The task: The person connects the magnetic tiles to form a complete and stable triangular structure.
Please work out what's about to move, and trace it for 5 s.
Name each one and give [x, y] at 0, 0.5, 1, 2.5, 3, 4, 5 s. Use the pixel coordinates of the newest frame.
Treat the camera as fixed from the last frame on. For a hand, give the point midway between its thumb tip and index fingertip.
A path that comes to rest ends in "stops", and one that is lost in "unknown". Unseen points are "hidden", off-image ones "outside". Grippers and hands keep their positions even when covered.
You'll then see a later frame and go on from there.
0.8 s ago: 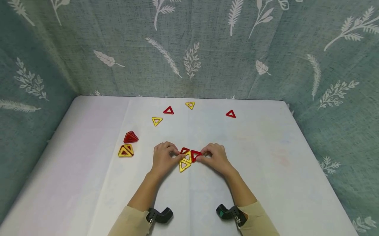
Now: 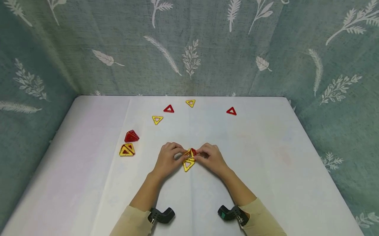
red and yellow magnetic tile assembly: [190, 158] [188, 158] [193, 158] [194, 155] [193, 154] [191, 154] [182, 150]
left hand: [183, 155] [182, 154] [182, 153] [185, 157] [185, 155] [184, 155] [176, 151]
right hand: [190, 156] [188, 157] [190, 152] [198, 155] [195, 153] [190, 155] [181, 152]

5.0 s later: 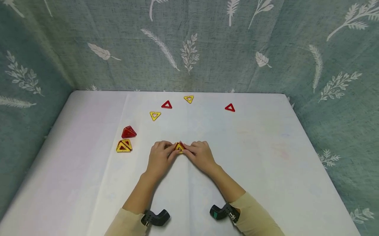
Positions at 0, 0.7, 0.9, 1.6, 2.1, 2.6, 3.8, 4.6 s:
red and yellow magnetic tile assembly: [179, 147] [160, 153] [153, 156] [126, 163] [120, 161] stops
left hand: [173, 147] [154, 156] [145, 161] [116, 169] [109, 165] [109, 164] [134, 154] [152, 131]
right hand: [178, 148] [159, 154] [152, 157] [127, 165] [122, 163] [124, 164] [154, 134] [165, 120]

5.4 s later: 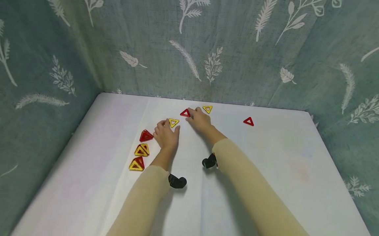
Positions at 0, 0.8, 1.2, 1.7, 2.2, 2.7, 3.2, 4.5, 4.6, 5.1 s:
yellow triangular magnetic tile: [173, 123] [178, 124] [182, 126] [180, 127] [182, 129] [183, 130] [184, 131] [187, 134] [187, 135] [186, 138]
red triangular magnetic tile: [185, 113] [188, 117] [188, 122] [187, 125] [189, 127] [190, 129] [191, 131] [195, 135] [194, 135] [195, 139]
yellow triangular magnetic tile: [208, 109] [208, 109] [208, 109] [208, 109] [208, 109] [208, 109] [208, 109] [207, 113] [207, 114] [209, 123]
left hand: [168, 122] [172, 122] [176, 124] [177, 124] [180, 127] [181, 128] [183, 131] [185, 134] [185, 134] [186, 137]
right hand: [182, 113] [184, 117] [186, 119] [186, 124] [188, 128] [192, 124] [204, 118] [203, 113] [203, 114] [205, 123]

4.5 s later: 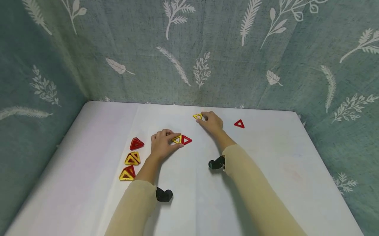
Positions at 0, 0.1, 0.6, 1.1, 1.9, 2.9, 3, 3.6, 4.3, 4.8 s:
yellow triangular magnetic tile: [178, 140] [178, 140] [177, 143] [182, 151] [189, 161] [189, 162] [189, 162] stops
red triangular magnetic tile: [186, 140] [186, 140] [186, 144] [190, 152] [198, 162] [198, 163] [198, 163] [198, 163] [196, 162] [194, 160]
yellow triangular magnetic tile: [198, 117] [198, 118] [200, 127] [201, 137] [203, 155] [202, 157] [202, 157] [201, 157] [200, 156] [197, 152]
left hand: [177, 139] [176, 139] [177, 142] [181, 151] [188, 161] stops
right hand: [194, 117] [194, 118] [196, 127] [197, 137] [201, 155] [208, 148] [211, 147] [229, 135] [233, 122] [231, 125]

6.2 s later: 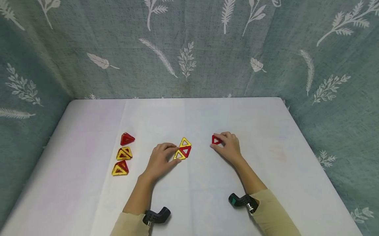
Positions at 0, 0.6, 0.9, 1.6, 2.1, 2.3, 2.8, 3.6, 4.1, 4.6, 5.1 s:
yellow triangular magnetic tile: [179, 155] [182, 155] [183, 154] [184, 155] [184, 156] [181, 157] [181, 156] [186, 158] [189, 160] stops
red triangular magnetic tile: [216, 140] [210, 146] [201, 150] [197, 149] [195, 151] [195, 152] [194, 151] [196, 150] stops
left hand: [175, 154] [177, 154] [178, 154] [178, 155] [177, 155] [177, 156] [177, 155] [179, 159] [179, 156] [180, 144] [180, 145]
right hand: [208, 140] [203, 146] [194, 150] stops

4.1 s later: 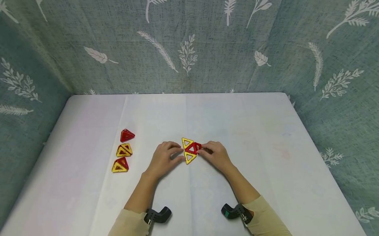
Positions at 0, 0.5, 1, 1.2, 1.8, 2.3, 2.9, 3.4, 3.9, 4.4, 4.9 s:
yellow triangular magnetic tile: [189, 157] [189, 157] [190, 158] [190, 159] [191, 159] [191, 159] [192, 159] [194, 160] [194, 162] [196, 157] [198, 153]
red triangular magnetic tile: [197, 147] [198, 147] [197, 147] [197, 147] [197, 147] [192, 146] [191, 146] [191, 147] stops
left hand: [180, 154] [180, 141] [180, 143] [180, 143] [181, 147] [182, 149] [185, 145] [185, 148] [186, 148] [184, 147] [183, 149]

